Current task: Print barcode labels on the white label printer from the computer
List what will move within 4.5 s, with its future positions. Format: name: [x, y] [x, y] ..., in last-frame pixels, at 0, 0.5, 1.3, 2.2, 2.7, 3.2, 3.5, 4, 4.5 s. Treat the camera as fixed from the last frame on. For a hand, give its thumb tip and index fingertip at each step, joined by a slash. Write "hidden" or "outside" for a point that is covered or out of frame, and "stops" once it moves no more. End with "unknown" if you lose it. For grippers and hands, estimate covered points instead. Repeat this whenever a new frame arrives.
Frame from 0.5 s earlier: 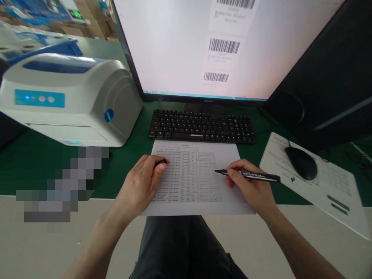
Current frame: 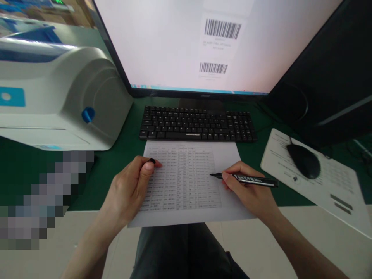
black marker pen: [245, 179] [244, 179] [282, 190] [279, 273] outside [309, 262] [280, 182] [255, 168] [255, 168]
black marker cap: [152, 161] [152, 161] [127, 183] [207, 268] [216, 277] [240, 229] [267, 158] [258, 153] [258, 153]
left hand: [152, 162]/[155, 169] [153, 162]/[155, 169] [133, 184]/[137, 172] outside/[219, 261] outside/[230, 274] [191, 270]/[203, 249] [140, 226]/[147, 213] [140, 145]/[141, 139] [138, 132]/[140, 139]
right hand: [223, 174]/[225, 180] [221, 174]/[224, 182] [253, 179]/[253, 174] [246, 271]/[238, 269] outside/[223, 271] [266, 251]/[268, 236] [272, 180]/[268, 167] [284, 160]/[280, 150] [307, 149]/[316, 143]

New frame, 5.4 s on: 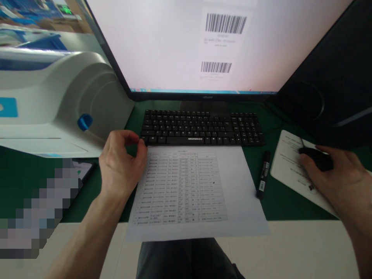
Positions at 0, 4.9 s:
left hand: [140, 140]/[137, 141] [150, 147]/[148, 143]

